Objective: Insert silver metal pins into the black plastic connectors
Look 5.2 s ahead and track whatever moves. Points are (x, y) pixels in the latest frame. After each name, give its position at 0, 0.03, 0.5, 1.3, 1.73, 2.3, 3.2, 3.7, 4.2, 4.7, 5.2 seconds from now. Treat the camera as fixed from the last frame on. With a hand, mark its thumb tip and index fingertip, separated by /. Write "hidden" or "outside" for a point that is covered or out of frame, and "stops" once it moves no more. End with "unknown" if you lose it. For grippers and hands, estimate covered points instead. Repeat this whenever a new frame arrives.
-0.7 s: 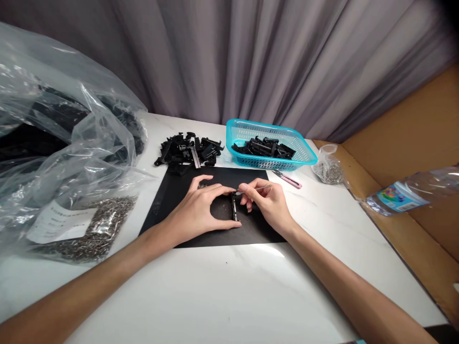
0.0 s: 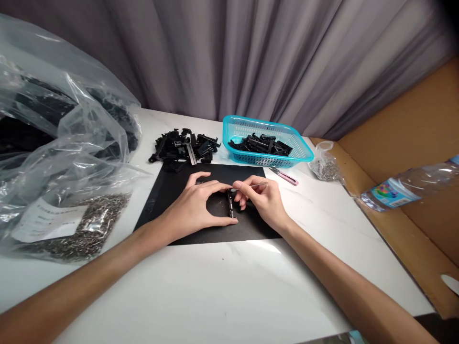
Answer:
black plastic connector: (230, 204) (230, 205) (231, 205) (230, 204) (223, 191) (278, 145) hidden hidden hidden hidden hidden
black plastic connector: hidden hidden hidden hidden hidden hidden hidden (187, 165) (218, 187) (216, 197) (222, 198)
thin flat metal blade tool: (239, 189) (239, 189) (238, 189) (249, 183) hidden hidden (228, 222) (234, 210) (236, 193) (236, 196) (235, 199)
left hand: (237, 223)/(234, 192) (238, 223)/(234, 192) (237, 223)/(233, 193) (235, 223)/(232, 190) (227, 209)/(226, 183) (192, 168)/(195, 162) (185, 170)/(185, 167) (193, 170)/(185, 171) (210, 188)/(216, 184) (214, 200)/(228, 193) (224, 214)/(227, 200)
right hand: (237, 182)/(237, 193) (237, 183)/(237, 193) (236, 183)/(237, 194) (250, 170)/(243, 185) (230, 193)/(231, 204) (270, 149)/(279, 139) (223, 215)/(214, 208) (232, 198)/(227, 202) (238, 187)/(231, 187) (232, 197)/(229, 198) (233, 197)/(228, 198)

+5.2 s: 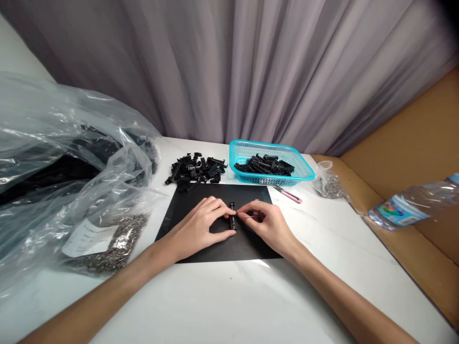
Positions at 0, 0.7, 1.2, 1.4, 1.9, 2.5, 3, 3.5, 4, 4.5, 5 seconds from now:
thin flat metal blade tool: (244, 217) (242, 220) (241, 222) (240, 222) (242, 224) (243, 226) (249, 218) (240, 219) (239, 221) (239, 223) hidden
left hand: (234, 231)/(237, 217) (228, 221)/(236, 198) (228, 222)/(238, 200) (228, 221)/(238, 200) (229, 223)/(238, 201) (230, 225)/(240, 205) (231, 228)/(236, 203) (229, 226)/(231, 202) stops
right hand: (242, 215)/(237, 216) (235, 222)/(236, 222) (234, 226)/(234, 225) (235, 227)/(234, 227) (237, 229)/(233, 232) (233, 231)/(238, 234) (242, 213)/(247, 224) (244, 211)/(240, 219) (240, 216)/(235, 222) (239, 220)/(233, 228) (271, 205)/(263, 211)

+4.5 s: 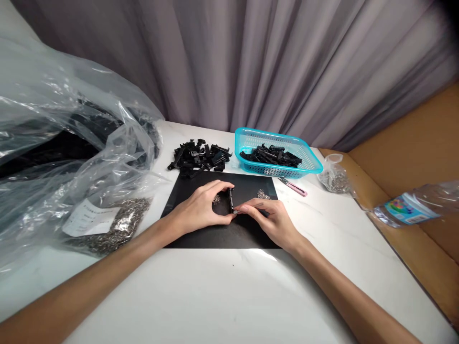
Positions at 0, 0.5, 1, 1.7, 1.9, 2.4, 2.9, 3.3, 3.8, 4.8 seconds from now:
black plastic connector: (231, 200) (231, 199) (231, 197) (231, 199) (232, 199) (234, 209) (236, 212) stops
thin flat metal blade tool: (242, 211) hidden hidden (285, 180) (282, 182) hidden hidden hidden (249, 198) (249, 202)
left hand: (231, 214)/(235, 189) (233, 214)/(234, 188) (235, 212)/(234, 187) (235, 214)/(234, 188) (235, 215)/(235, 188) (235, 226)/(240, 196) (239, 230)/(239, 199) stops
right hand: (242, 208)/(235, 216) (276, 194)/(266, 201) (269, 207)/(256, 210) (269, 201)/(266, 204) (268, 202)/(266, 203) (260, 202)/(259, 207) (246, 203)/(247, 199) (246, 200)/(247, 203) (243, 199)/(241, 202) (243, 201)/(240, 204)

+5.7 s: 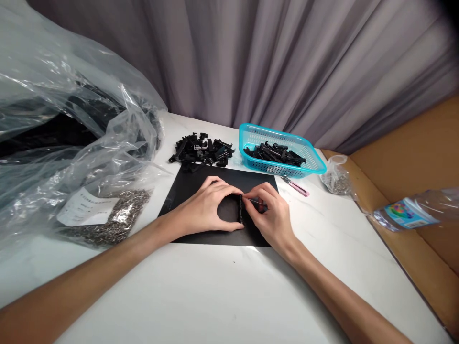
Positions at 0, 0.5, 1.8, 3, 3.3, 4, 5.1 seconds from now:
black plastic connector: (240, 209) (240, 208) (240, 208) (239, 207) (239, 207) (235, 196) hidden
thin flat metal blade tool: (253, 200) hidden (249, 207) (250, 195) (250, 195) (241, 208) (255, 203)
left hand: (241, 226)/(243, 197) (241, 227)/(243, 196) (239, 225)/(242, 196) (240, 226)/(241, 195) (239, 225)/(241, 195) (231, 209)/(237, 182) (199, 164)/(200, 164)
right hand: (247, 198)/(244, 200) (248, 195)/(246, 197) (248, 204)/(240, 200) (254, 188)/(243, 196) (252, 190)/(242, 199) (235, 209)/(239, 213) (256, 196)/(251, 195)

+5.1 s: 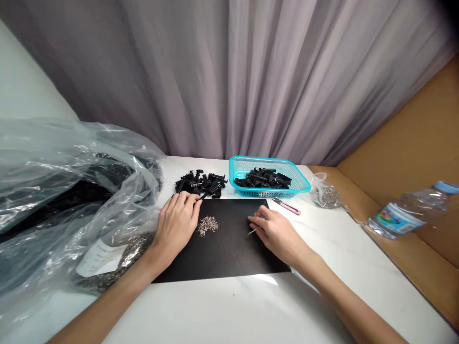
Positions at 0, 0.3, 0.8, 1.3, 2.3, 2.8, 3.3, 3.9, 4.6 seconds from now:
black plastic connector: hidden hidden (215, 206) (219, 221) (238, 225) (235, 233) (234, 237) stops
thin flat metal blade tool: (254, 230) (256, 248) (250, 243) (255, 245) (252, 224) (254, 226) (252, 228) (251, 226) (249, 223)
left hand: (199, 202)/(201, 201) (199, 200)/(206, 195) (204, 201)/(212, 201) (223, 222)/(228, 216) (238, 239)/(242, 214) (237, 249)/(239, 219) (237, 254)/(238, 225) stops
right hand: (253, 224)/(249, 223) (256, 243)/(249, 230) (249, 235)/(246, 242) (254, 243)/(248, 241) (254, 227)/(243, 217) (249, 227)/(247, 226) (248, 229)/(243, 227) (247, 229)/(245, 233) (244, 225)/(241, 224)

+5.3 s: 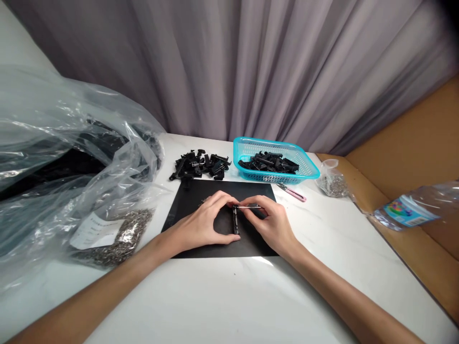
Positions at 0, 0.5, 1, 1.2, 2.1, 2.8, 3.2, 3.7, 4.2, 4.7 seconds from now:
thin flat metal blade tool: (247, 207) (248, 206) (243, 211) (241, 213) (248, 207) (249, 204) (245, 201) (244, 202) (250, 194) (249, 206)
right hand: (244, 208)/(240, 208) (240, 207)/(242, 209) (242, 210)/(241, 214) (243, 210)/(240, 215) (240, 208)/(237, 208) (238, 205)/(242, 205) (239, 208)/(243, 202) (237, 209)/(241, 202) (243, 197)/(244, 204) (253, 200)/(252, 205)

